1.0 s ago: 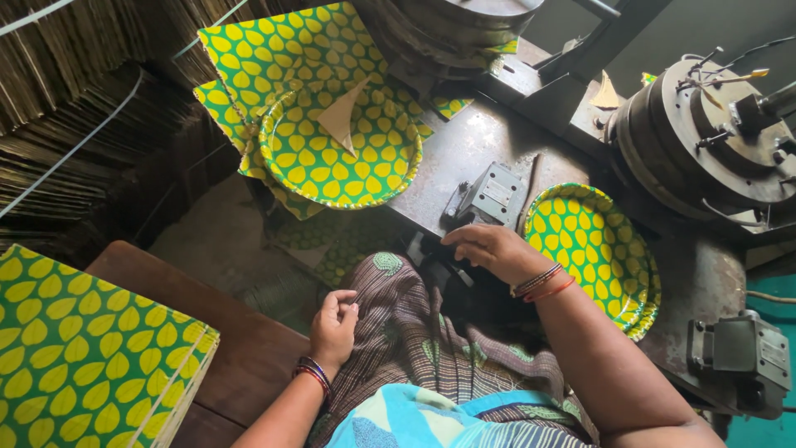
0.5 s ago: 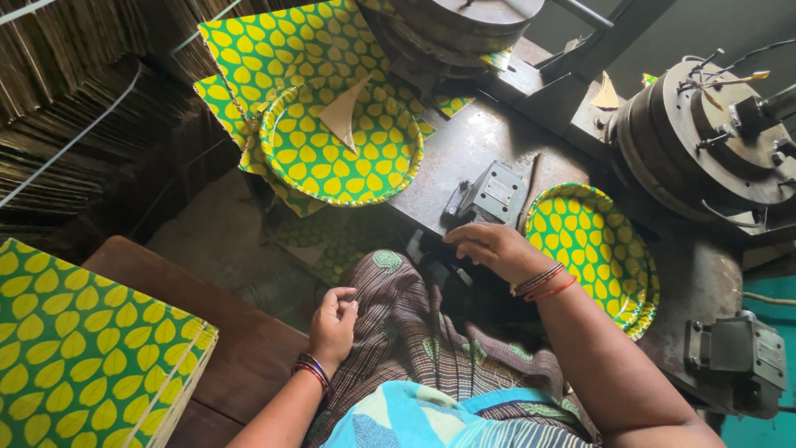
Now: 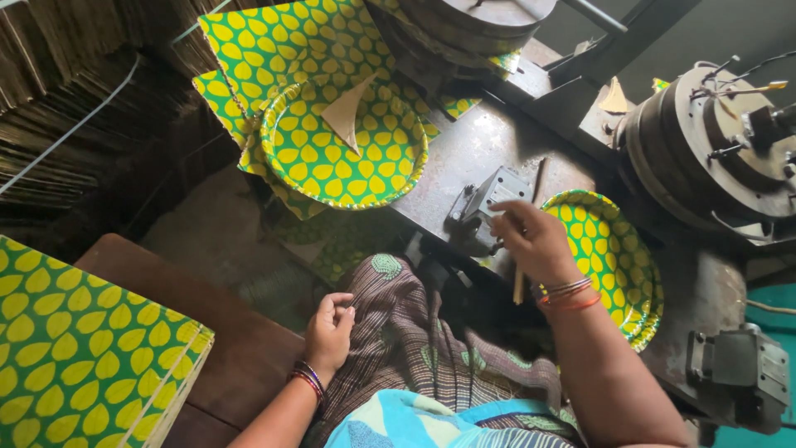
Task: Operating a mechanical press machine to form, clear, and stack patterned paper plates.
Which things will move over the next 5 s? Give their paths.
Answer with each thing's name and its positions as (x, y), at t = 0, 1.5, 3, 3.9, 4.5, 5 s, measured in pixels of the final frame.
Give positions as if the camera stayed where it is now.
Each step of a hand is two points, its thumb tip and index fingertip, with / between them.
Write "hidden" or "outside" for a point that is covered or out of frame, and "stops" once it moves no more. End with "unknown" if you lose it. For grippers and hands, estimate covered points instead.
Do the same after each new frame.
green and yellow leaf-patterned paper plate: (345, 142) (345, 142) (328, 125) (687, 353) (665, 281) (590, 254)
triangular brown paper scrap: (346, 113) (346, 113) (347, 89) outside hidden hidden
leaf-patterned paper offcut: (262, 169) (262, 169) (224, 41) outside outside hidden
left hand: (352, 310)/(350, 299) (353, 306)/(351, 295) (250, 169)/(227, 147) (611, 286)/(649, 258) (596, 236)/(608, 202) (523, 256)/(510, 208)
right hand: (493, 226)/(486, 217) (455, 294)/(446, 276) (521, 233)/(529, 202) outside/(795, 381) outside (728, 411)/(745, 411)

